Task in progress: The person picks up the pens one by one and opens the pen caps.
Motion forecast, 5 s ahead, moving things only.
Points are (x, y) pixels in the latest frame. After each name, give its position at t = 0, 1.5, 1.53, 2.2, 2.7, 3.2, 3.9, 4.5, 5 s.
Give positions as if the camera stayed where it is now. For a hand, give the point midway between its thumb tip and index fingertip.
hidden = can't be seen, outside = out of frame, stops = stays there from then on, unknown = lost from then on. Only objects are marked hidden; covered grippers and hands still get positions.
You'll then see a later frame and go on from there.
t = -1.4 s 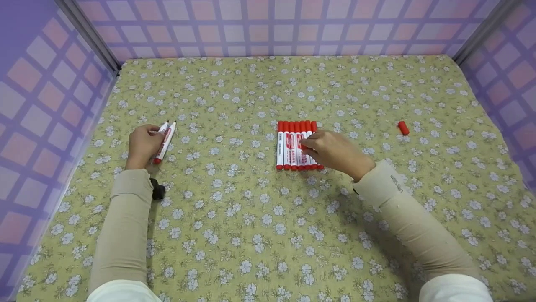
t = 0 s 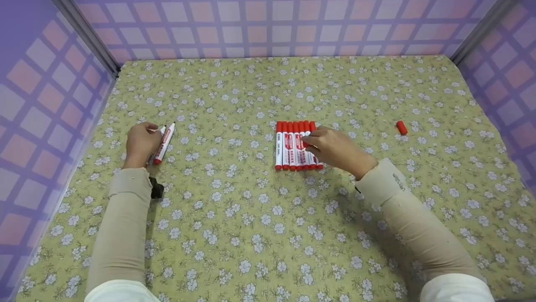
red pen cap: (307, 144) (342, 121) (343, 121) (361, 115) (378, 110) (393, 112) (408, 121) (409, 124) (408, 127)
left hand: (158, 127) (224, 125) (226, 126) (250, 132) (264, 138) (275, 147) (284, 159) stops
right hand: (300, 143) (334, 120) (335, 120) (351, 112) (370, 109) (385, 110) (401, 118) (404, 122) (405, 122)

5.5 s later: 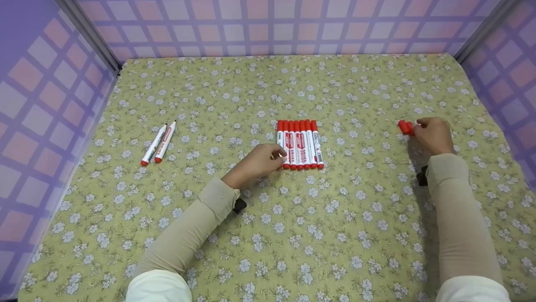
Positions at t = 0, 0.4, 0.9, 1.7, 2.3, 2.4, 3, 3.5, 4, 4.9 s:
white marker pen with red end: (281, 141) (281, 141) (281, 141) (281, 141) (278, 146) (277, 147) (274, 147) (273, 146) (270, 142) (278, 137)
red pen cap: (280, 125) (280, 125) (280, 125) (280, 125) (280, 125) (280, 125) (279, 126) (280, 125) (282, 121) (298, 129)
left hand: (284, 156) (279, 146) (275, 138) (277, 134) (278, 135) (278, 136) (278, 138) (276, 135) (274, 129) (289, 130)
right hand: (411, 120) (410, 117) (400, 112) (372, 108) (365, 109) (365, 110) (362, 111) (355, 112) (343, 113) (314, 124)

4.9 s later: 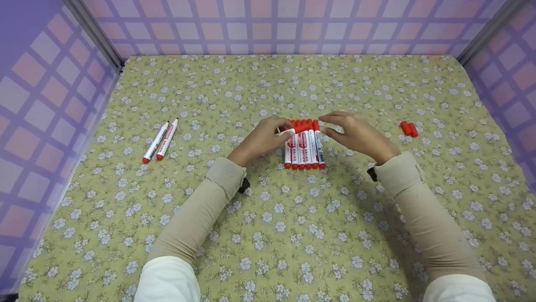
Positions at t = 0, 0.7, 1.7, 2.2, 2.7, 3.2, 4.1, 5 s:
white marker pen with red end: (281, 135) (289, 138) (290, 145) (290, 145) (292, 145) (291, 142) (266, 140) (239, 133)
red pen cap: (301, 128) (308, 137) (302, 142) (302, 142) (303, 142) (305, 142) stops
left hand: (291, 129) (296, 137) (295, 141) (293, 144) (294, 145) (295, 142) (273, 137) (246, 129)
right hand: (317, 123) (299, 136) (299, 144) (298, 144) (298, 144) (298, 140) stops

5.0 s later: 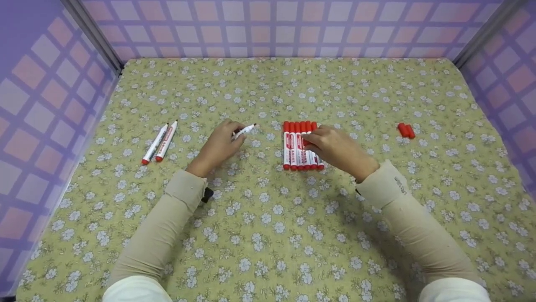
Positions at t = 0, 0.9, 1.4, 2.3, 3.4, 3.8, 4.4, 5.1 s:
white marker pen with red end: (238, 134) (204, 130) (187, 138) (177, 143) hidden hidden (174, 148) (174, 148)
red pen cap: (307, 143) (307, 145) (306, 147) (306, 148) (311, 145) (315, 139) (326, 131) (346, 120)
left hand: (245, 131) (208, 127) (192, 126) (177, 136) (190, 124) (208, 122) (242, 130) (275, 148)
right hand: (300, 142) (300, 144) (301, 146) (301, 147) (305, 145) (310, 138) (319, 130) (338, 119)

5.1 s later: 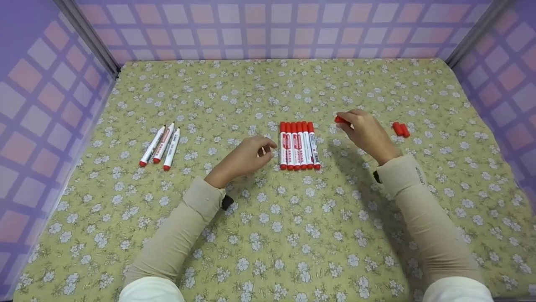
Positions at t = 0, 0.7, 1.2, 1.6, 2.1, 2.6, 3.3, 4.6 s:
red pen cap: (341, 120) (360, 112) (372, 110) (386, 110) (403, 115) (412, 122) (413, 129) (413, 134)
left hand: (272, 148) (289, 163) (292, 170) (295, 175) (297, 180) stops
right hand: (333, 119) (353, 111) (366, 109) (379, 108) (396, 112) (406, 121) (408, 127) (412, 123)

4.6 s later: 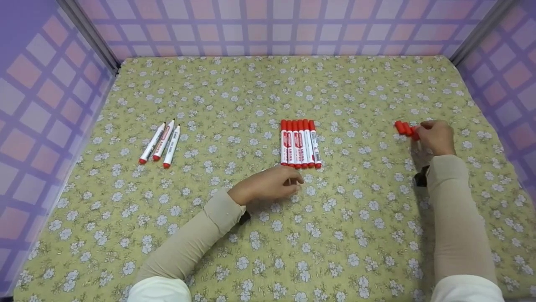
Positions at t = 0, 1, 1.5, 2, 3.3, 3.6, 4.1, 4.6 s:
left hand: (299, 182) (282, 152) (276, 138) (280, 135) (282, 136) (281, 136) (280, 135) (280, 132)
right hand: (415, 121) (401, 111) (380, 109) (358, 113) (341, 121) stops

